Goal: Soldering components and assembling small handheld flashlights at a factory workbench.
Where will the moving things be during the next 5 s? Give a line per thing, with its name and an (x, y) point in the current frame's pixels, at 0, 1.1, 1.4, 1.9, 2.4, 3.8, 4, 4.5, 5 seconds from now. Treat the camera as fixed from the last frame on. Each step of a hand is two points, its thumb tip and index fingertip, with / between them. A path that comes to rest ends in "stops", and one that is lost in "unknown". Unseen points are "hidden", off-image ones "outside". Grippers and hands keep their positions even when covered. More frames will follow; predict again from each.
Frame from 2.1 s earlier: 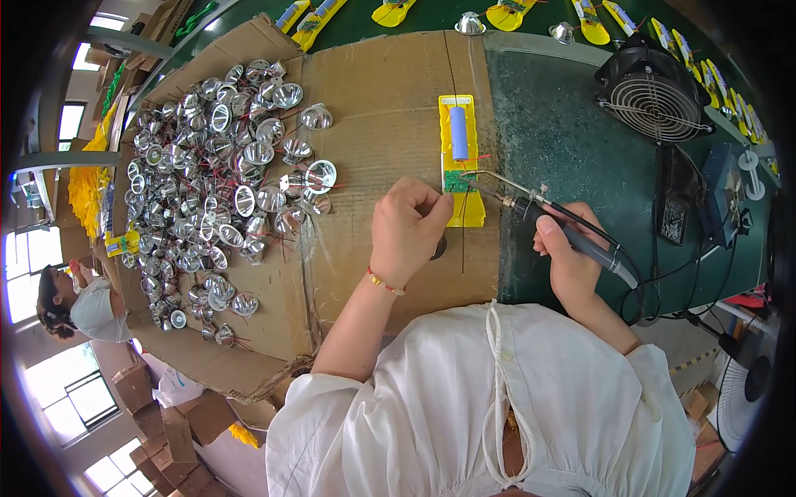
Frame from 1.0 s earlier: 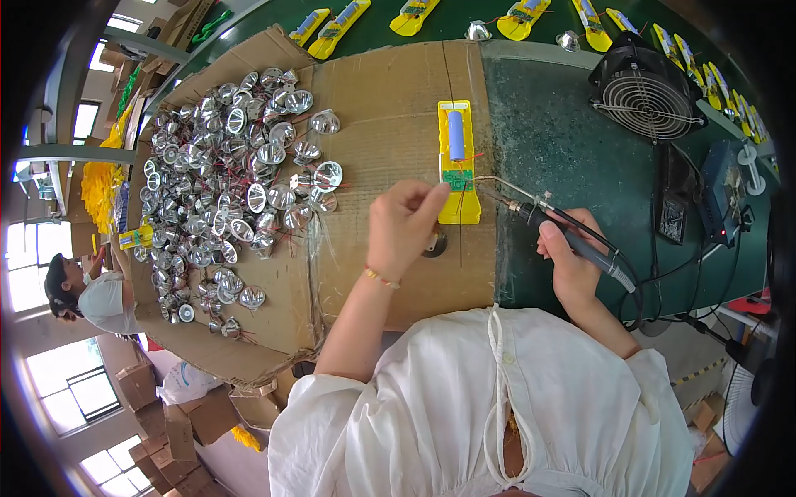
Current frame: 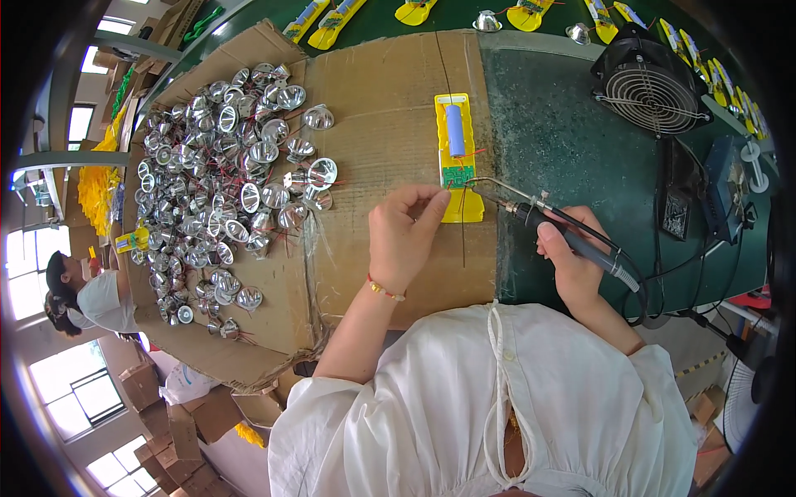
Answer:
soldering iron: (575, 241) (581, 237) (591, 238) (589, 235) (600, 238) (576, 242) (574, 242) (576, 236) (571, 232)
yellow flashlight housing: (456, 159) (456, 155) (456, 154) outside stops
yellow flashlight housing: (415, 10) (415, 10) (415, 10) outside (448, 59) (457, 156) stops
silver reflector cup: hidden hidden (440, 239) (495, 20) stops
right hand: (541, 225)/(547, 217) (549, 219)/(556, 211) (563, 219)/(567, 212) (566, 217)/(571, 215) (576, 220)/(580, 216) (540, 224)/(552, 217) (537, 224)/(548, 217) (543, 217)/(548, 213) (530, 213)/(537, 209)

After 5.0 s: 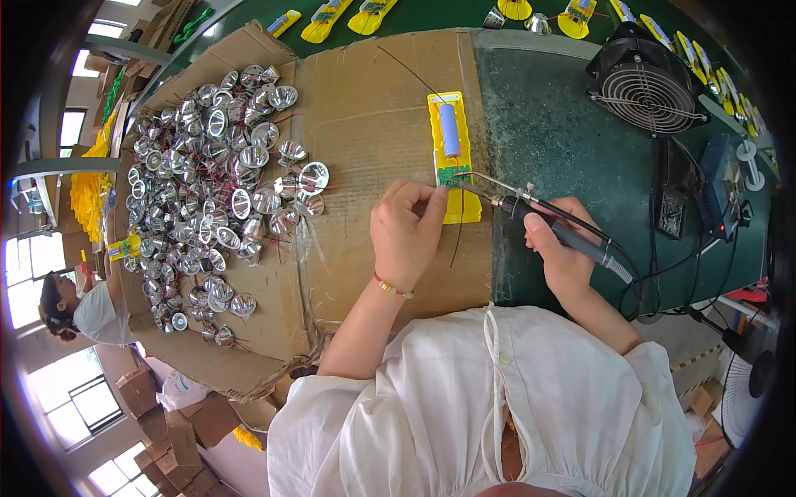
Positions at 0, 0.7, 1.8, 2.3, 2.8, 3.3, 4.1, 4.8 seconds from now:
soldering iron: (568, 235) (583, 240) (594, 236) (592, 239) (579, 245) (557, 244) (569, 243) (560, 241)
yellow flashlight housing: (453, 158) (450, 156) outside stops
yellow flashlight housing: (373, 12) (373, 12) (421, 79) (439, 163) stops
silver reflector cup: (282, 97) (282, 97) (282, 97) (282, 97) (361, 163) (419, 253) stops
left hand: (440, 191)/(435, 198) (435, 188)/(427, 198) (441, 127)/(411, 122) (264, 97)/(251, 108) (338, 120)/(342, 116) (429, 204)/(421, 208) (416, 202)/(417, 201) (434, 209)/(423, 213)
right hand: (527, 215)/(533, 211) (556, 219)/(559, 212) (567, 217)/(572, 212) (566, 219)/(570, 215) (549, 228)/(555, 223) (518, 225)/(528, 221) (535, 224)/(542, 219) (518, 221)/(527, 215)

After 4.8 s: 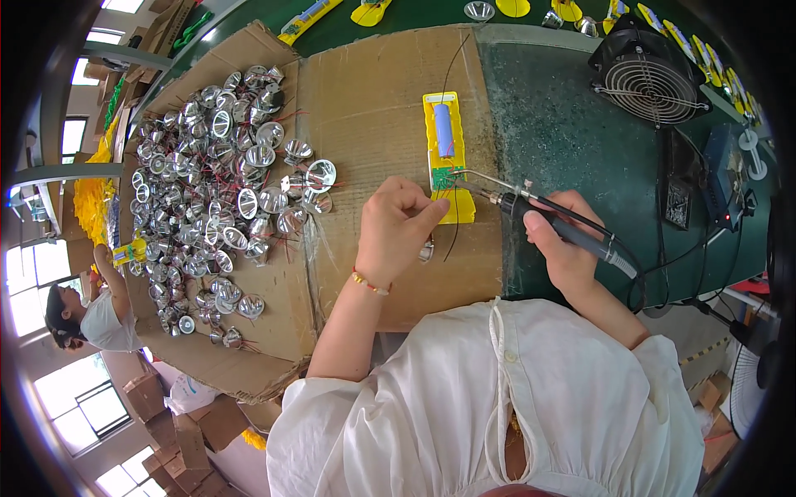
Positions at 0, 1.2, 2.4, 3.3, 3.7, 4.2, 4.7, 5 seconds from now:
soldering iron: (570, 232) (596, 228) (603, 225) (561, 248) (557, 246) (565, 241) (559, 239) (554, 239)
yellow flashlight housing: (446, 158) (449, 152) outside stops
silver reflector cup: (425, 250) (426, 240) (512, 5) stops
left hand: (442, 204)/(432, 208) (431, 187)/(428, 204) (302, 113)/(283, 105) (427, 214)/(420, 215) (431, 213)/(423, 216) (431, 213)/(422, 219) (430, 205)/(424, 215) (433, 203)/(422, 217)
right hand: (527, 213)/(536, 208) (569, 210)/(573, 203) (584, 204)/(586, 201) (521, 233)/(532, 226) (517, 230)/(528, 225) (526, 224)/(533, 218) (518, 223)/(526, 217) (511, 225)/(520, 219)

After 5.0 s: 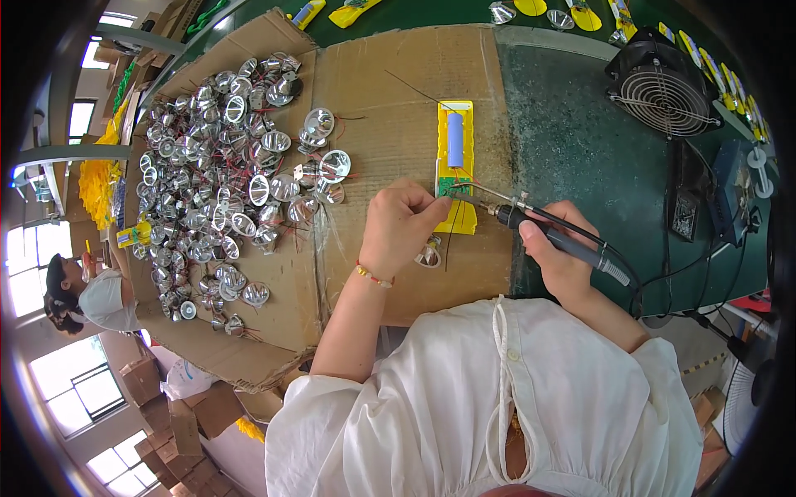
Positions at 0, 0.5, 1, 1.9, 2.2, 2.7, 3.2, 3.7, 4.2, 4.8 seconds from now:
soldering iron: (563, 241) (592, 236) (621, 234) (628, 229) (618, 258) (568, 243) (562, 231) (582, 243) (584, 249) (571, 239)
yellow flashlight housing: (455, 166) (458, 160) outside stops
silver reflector cup: (428, 255) (437, 247) (470, 6) stops
silver reflector cup: (320, 122) (320, 122) hidden hidden hidden (424, 253) (427, 248) (424, 249) (421, 251) hidden
left hand: (444, 199)/(433, 212) (439, 198)/(427, 203) (441, 5)/outside (367, 128)/(349, 110) (348, 107)/(344, 109) (435, 192)/(427, 195) (436, 189)/(427, 197) (433, 186)/(426, 194) (423, 217)/(422, 210) (434, 191)/(430, 191)
right hand: (522, 225)/(531, 219) (556, 219)/(561, 211) (580, 211)/(585, 210) (588, 206)/(592, 202) (578, 226)/(584, 221) (523, 219)/(536, 214) (519, 209)/(528, 209) (542, 217)/(550, 211) (540, 221)/(548, 216) (530, 217)/(539, 212)

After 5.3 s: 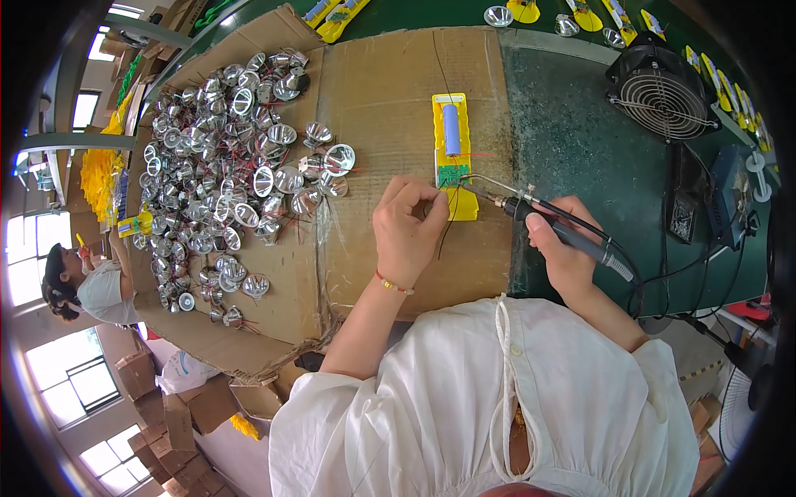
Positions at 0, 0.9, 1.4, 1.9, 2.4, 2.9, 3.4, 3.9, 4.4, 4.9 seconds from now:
soldering iron: (568, 235) (723, 285) (718, 219) (711, 200) stops
yellow flashlight housing: (454, 157) (440, 156) (435, 35) outside stops
yellow flashlight housing: (134, 225) (134, 225) (134, 225) (134, 225) (141, 213) outside (542, 109) (548, 114) (561, 122) (567, 121)
silver reflector cup: hidden (426, 238) (425, 92) (438, 23) stops
blue cylindrical battery: hidden hidden hidden (129, 225) (135, 217) outside (550, 105) (555, 103) (566, 111) (572, 109)
flat white plastic piece: hidden hidden hidden hidden hidden (431, 31) (530, 133) (534, 145) (546, 154) (558, 156)
left hand: (440, 194)/(437, 196) (416, 194)/(413, 196) (427, 51)/(416, 61) (158, 144)/(132, 168) (150, 200)/(150, 209) (458, 56)/(451, 12) (513, 150)/(510, 100) (520, 161)/(510, 114) (518, 158)/(506, 142) (526, 160)/(513, 148)
right hand: (530, 216)/(537, 214) (704, 243)/(706, 244) (697, 198)/(702, 192) (573, 190)/(577, 168) (542, 203)/(545, 182) (471, 84)/(476, 54) (521, 137)/(528, 145) (525, 133)/(526, 134) (536, 141)/(538, 138) (542, 140)/(546, 144)

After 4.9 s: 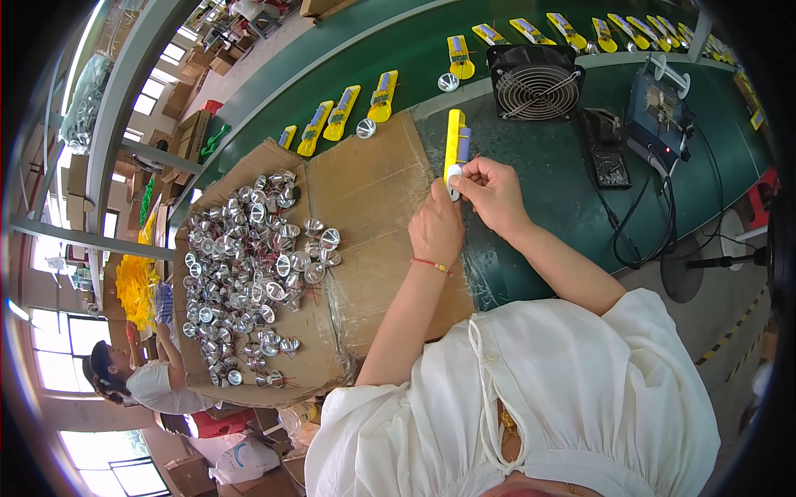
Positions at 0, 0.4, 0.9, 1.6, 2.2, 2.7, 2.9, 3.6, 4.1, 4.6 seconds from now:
yellow flashlight housing: (451, 155) (454, 162) (455, 160) (416, 194) (425, 205) (432, 211) (432, 211) (422, 196) stops
silver reflector cup: hidden hidden hidden (429, 252) (439, 278) (444, 282) (439, 280) (447, 263) (448, 253) (446, 255)
blue cylindrical battery: (464, 144) (465, 151) (477, 156) (471, 180) stops
flat white plastic piece: (454, 181) (452, 188) (454, 186) (475, 202) (482, 203) (488, 203) (488, 203) (488, 203) (488, 203) hidden
left hand: (456, 196)/(443, 192) (456, 204)/(443, 200) (448, 204)/(437, 185) (408, 195)/(432, 204) (421, 228)/(436, 210) (430, 231)/(434, 212) (426, 229)/(442, 216) (421, 226)/(428, 206) (414, 223)/(421, 204) (410, 220)/(423, 209)
right hand: (451, 176)/(456, 178) (454, 182)/(458, 185) (452, 182)/(458, 184) (470, 198)/(478, 201) (448, 237)/(439, 215) (449, 238)/(445, 219) (450, 242)/(443, 220) (435, 232)/(438, 214) (432, 226)/(428, 211) (427, 237)/(428, 216)

